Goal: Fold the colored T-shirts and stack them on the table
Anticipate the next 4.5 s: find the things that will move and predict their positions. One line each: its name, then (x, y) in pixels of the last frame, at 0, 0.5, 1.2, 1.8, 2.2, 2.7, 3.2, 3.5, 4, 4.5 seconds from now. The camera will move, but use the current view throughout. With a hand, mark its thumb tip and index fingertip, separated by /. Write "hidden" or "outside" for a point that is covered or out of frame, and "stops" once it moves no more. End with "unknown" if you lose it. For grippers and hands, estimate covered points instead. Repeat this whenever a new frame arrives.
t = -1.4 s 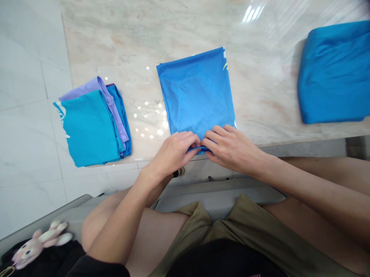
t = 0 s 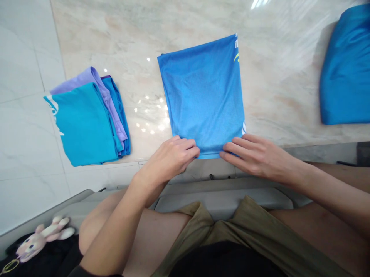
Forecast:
light blue folded T-shirt: (203, 99) (205, 103) (191, 110) stops
left hand: (195, 153)/(193, 158) (206, 132)/(203, 130) (190, 120)/(188, 94) (199, 136)/(183, 111) (193, 155)/(191, 136) (173, 172)/(179, 163) (95, 139)/(110, 135) (104, 118)/(115, 115) (140, 109)/(143, 107) (153, 93)/(151, 98)
right hand: (231, 155)/(226, 161) (231, 153)/(227, 154) (210, 127)/(197, 108) (188, 79)/(186, 52) (160, 81)/(161, 57) (156, 74)/(160, 48) (145, 112)/(144, 86) (161, 141)/(159, 112) (196, 140)/(195, 120) (211, 98)/(216, 104)

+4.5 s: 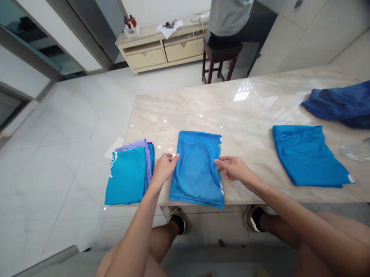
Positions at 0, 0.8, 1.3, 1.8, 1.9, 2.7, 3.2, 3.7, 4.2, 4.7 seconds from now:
light blue folded T-shirt: (198, 167) (212, 171) (214, 166) (230, 154) (233, 162) (232, 190) (221, 179) (220, 177) (219, 180) (219, 180)
left hand: (177, 154)/(173, 156) (194, 172)/(190, 172) (197, 164)/(192, 167) (194, 151)/(184, 150) (194, 155)/(183, 154) (193, 166)/(172, 162) (191, 169)/(191, 164) (201, 198)/(205, 201) (212, 187)/(215, 185) (208, 179)/(204, 160)
right hand: (213, 161)/(217, 163) (226, 169)/(231, 174) (234, 164)/(240, 170) (274, 147)/(273, 149) (283, 154)/(280, 155) (277, 166)/(294, 164) (242, 157)/(246, 158) (249, 202)/(240, 197) (241, 184)/(233, 179) (224, 183)/(222, 162)

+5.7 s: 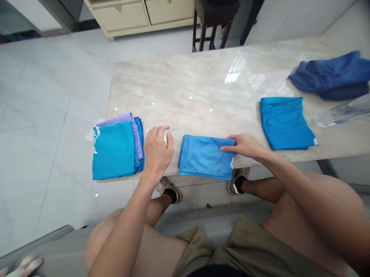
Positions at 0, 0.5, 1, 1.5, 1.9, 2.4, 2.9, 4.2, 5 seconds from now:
light blue folded T-shirt: (207, 157) (344, 181) (324, 95) (292, 114) (294, 124) stops
left hand: (169, 132)/(170, 129) (196, 128)/(197, 125) (196, 129)/(194, 127) (197, 133)/(194, 133) (200, 133)/(197, 131) (209, 134)/(208, 133) (215, 135)/(215, 136) (218, 133)/(216, 135) (205, 137)/(204, 138)
right hand: (219, 149)/(224, 148) (333, 156)/(332, 156) (347, 99)/(356, 98) (301, 123)/(301, 123) (309, 142)/(312, 145) (265, 116)/(271, 114) (270, 113)/(266, 117) (264, 120)/(261, 108) (272, 116)/(274, 105)

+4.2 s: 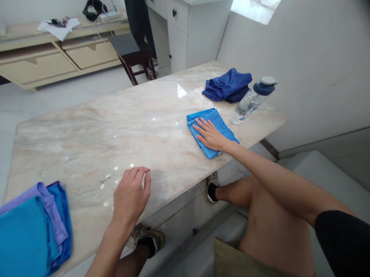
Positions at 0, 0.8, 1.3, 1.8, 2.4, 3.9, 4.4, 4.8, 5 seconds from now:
turquoise T-shirt with logos: (23, 240) (23, 240) (23, 240) (23, 240) (17, 247) (133, 175) (129, 188) (126, 186) (133, 185)
left hand: (148, 173)/(150, 172) (124, 189)/(131, 186) (49, 242)/(70, 226) (17, 268)/(46, 245) (29, 244)/(38, 240) outside/(22, 206) (75, 196)/(69, 189) (124, 188)/(132, 181) (121, 177)/(124, 176)
right hand: (195, 137)/(191, 126) (200, 131)/(200, 120) (201, 143)/(201, 129) unknown

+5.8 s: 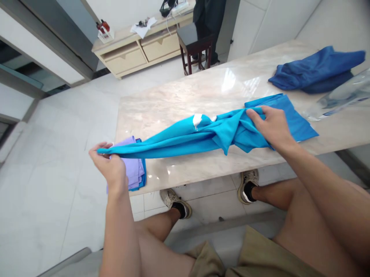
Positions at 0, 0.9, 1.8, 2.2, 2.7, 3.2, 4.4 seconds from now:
turquoise T-shirt with logos: (199, 135) (205, 144) (200, 219) hidden hidden (225, 223) (206, 158)
left hand: (113, 147)/(102, 146) (191, 127)/(190, 141) unknown
right hand: (246, 111)/(249, 118) (229, 121)/(225, 120) unknown

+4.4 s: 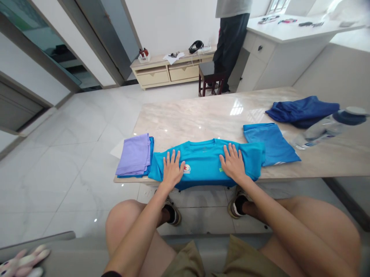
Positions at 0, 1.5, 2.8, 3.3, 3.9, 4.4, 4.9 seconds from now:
turquoise T-shirt with logos: (204, 164) (193, 148) (200, 153) (198, 143) (198, 143) (198, 143) (193, 151)
left hand: (182, 161)/(177, 151) (185, 148)/(185, 140) (187, 152)/(185, 143) (189, 153)/(189, 143) (187, 161)/(187, 150) (200, 167)/(203, 155) (197, 170)/(199, 158)
right hand: (221, 155)/(224, 145) (206, 141)/(206, 133) (210, 152)/(209, 142) (208, 156)/(206, 142) (211, 170)/(208, 153) (243, 132)/(241, 129) (236, 136)/(241, 136)

